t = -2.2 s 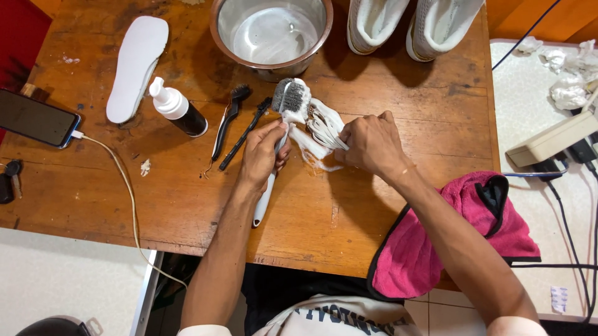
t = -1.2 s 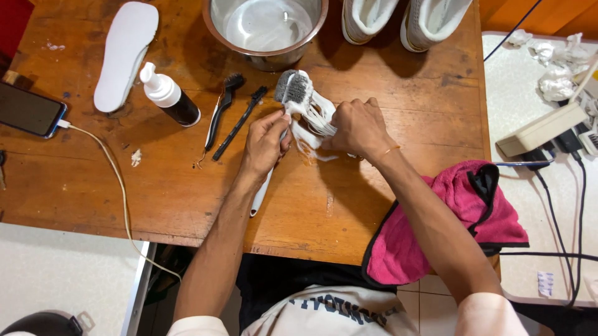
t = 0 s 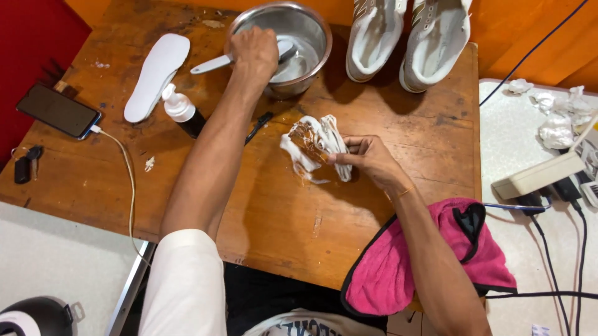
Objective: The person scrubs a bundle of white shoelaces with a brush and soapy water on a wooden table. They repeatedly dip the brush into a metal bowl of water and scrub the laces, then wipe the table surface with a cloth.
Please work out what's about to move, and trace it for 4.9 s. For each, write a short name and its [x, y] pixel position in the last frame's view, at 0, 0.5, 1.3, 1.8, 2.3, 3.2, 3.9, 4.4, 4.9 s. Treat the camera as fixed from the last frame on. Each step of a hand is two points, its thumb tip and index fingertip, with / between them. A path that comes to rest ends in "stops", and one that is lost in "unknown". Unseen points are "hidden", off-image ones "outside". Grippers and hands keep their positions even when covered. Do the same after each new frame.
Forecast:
white and grey scrubbing brush: [249, 56] [248, 57] [249, 59] [221, 63] [216, 69] [220, 77] [223, 83] [228, 85] [227, 96]
bundle of white shoelaces: [335, 147] [331, 147] [329, 148] [328, 150] [329, 153] [326, 155] stops
left hand: [264, 46]/[267, 50] [272, 64]/[260, 60] [280, 71]/[267, 64] [251, 74]/[232, 75] [226, 65]/[228, 61] [221, 83]/[241, 57] [234, 89]/[232, 75] [232, 92]/[246, 63] [226, 103]/[247, 76]
right hand: [329, 161]/[328, 153] [324, 164]/[323, 156] [322, 166]/[322, 157] [321, 168]/[320, 158] [321, 170]/[320, 161] [318, 171]/[317, 163] stops

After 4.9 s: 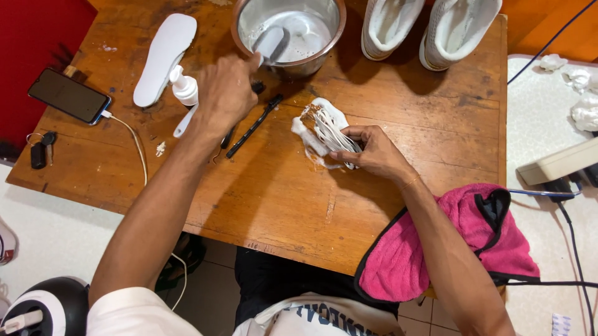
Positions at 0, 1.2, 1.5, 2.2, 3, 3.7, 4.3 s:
white and grey scrubbing brush: [235, 77] [256, 82] [280, 105] [325, 135] [312, 126] [314, 125] [318, 122]
bundle of white shoelaces: [337, 138] [336, 136] [341, 132] [353, 138] [340, 138] [346, 136] [338, 132]
left hand: [235, 84]/[256, 55] [253, 86]/[261, 59] [305, 114]/[300, 119] [325, 148]/[343, 130] [325, 142]/[331, 136] [324, 139]/[329, 134] [330, 141]/[337, 132]
right hand: [330, 155]/[329, 148] [329, 155]/[329, 146] [336, 156]/[334, 143] [349, 154]/[350, 149] [353, 155]/[348, 165] [353, 153]/[351, 137] [341, 147]/[341, 124]

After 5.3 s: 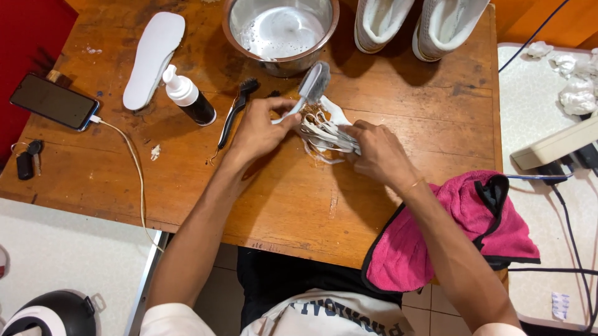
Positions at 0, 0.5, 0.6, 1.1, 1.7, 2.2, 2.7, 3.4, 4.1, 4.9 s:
white and grey scrubbing brush: [288, 114] [279, 139] [282, 147] [278, 161] [294, 164] [294, 156] [285, 145] [284, 142] [285, 145] [276, 140]
bundle of white shoelaces: [330, 135] [327, 136] [327, 136] [334, 137] [323, 124] [327, 127] [334, 133] stops
left hand: [298, 117]/[298, 101] [281, 145]/[284, 134] [284, 153]/[284, 123] [291, 164]/[310, 138] [305, 173]/[328, 146] [308, 163]/[320, 150] [305, 162]/[322, 140] [295, 143]/[312, 123] [300, 150]/[306, 136] [291, 140]/[303, 115]
right hand: [346, 160]/[343, 137] [342, 155]/[338, 138] [342, 152]/[337, 137] [353, 152]/[353, 156] [353, 150]/[352, 158] [350, 149]/[351, 156] [353, 152]/[350, 154] stops

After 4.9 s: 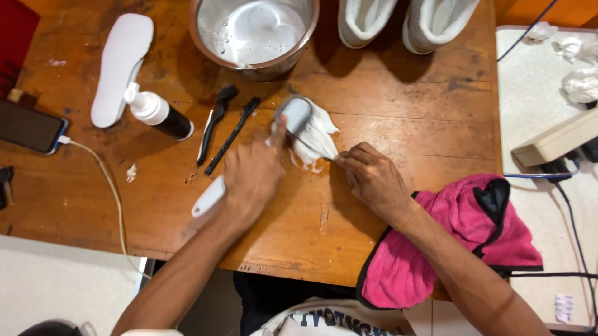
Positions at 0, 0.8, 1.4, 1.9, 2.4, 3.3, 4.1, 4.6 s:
white and grey scrubbing brush: [256, 155] [273, 170] [255, 152] [252, 152] [253, 149] [274, 168] [260, 150] [260, 150]
left hand: [273, 155]/[284, 125] [288, 176]/[308, 139] [270, 154]/[284, 118] [269, 154]/[285, 126] [277, 162]/[283, 120] [286, 179]/[305, 147] [271, 151]/[282, 120] [275, 153]/[287, 118]

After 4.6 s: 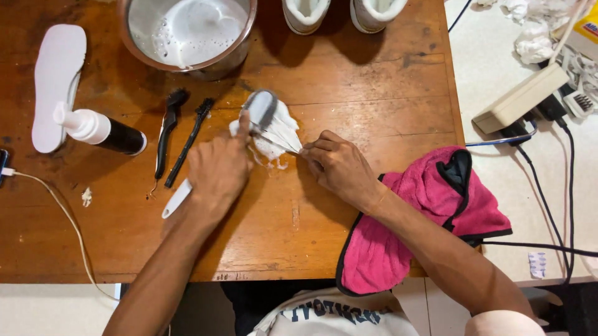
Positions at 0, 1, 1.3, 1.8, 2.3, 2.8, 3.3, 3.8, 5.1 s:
white and grey scrubbing brush: [222, 152] [227, 156] [216, 154] [222, 156] [224, 157] [242, 152] [249, 165] [249, 160] [248, 155]
bundle of white shoelaces: [281, 137] [283, 137] [280, 133] [283, 134] [282, 135] [286, 134] [274, 125] stops
left hand: [238, 154]/[246, 116] [244, 166]/[249, 124] [235, 159]/[234, 118] [242, 167]/[239, 121] [235, 153]/[242, 138] [251, 160]/[255, 155] [257, 169]/[272, 136] [245, 144]/[250, 134] [267, 170]/[277, 138]

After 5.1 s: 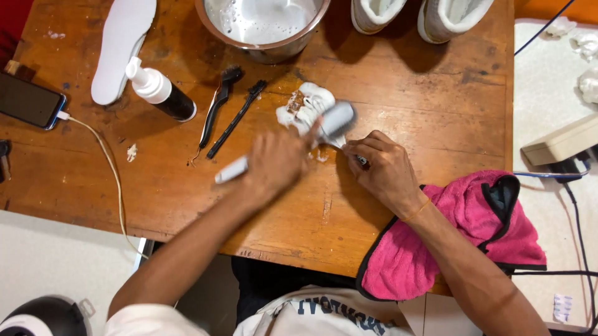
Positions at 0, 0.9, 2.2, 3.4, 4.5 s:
white and grey scrubbing brush: [287, 143] [263, 124] [263, 130] [284, 140] [270, 134]
bundle of white shoelaces: [315, 119] [325, 126] [326, 128] [320, 122] [328, 128]
left hand: [303, 161]/[318, 131] [277, 127]/[290, 107] [276, 135]/[290, 113] [299, 148]/[300, 164] [278, 142]/[287, 135]

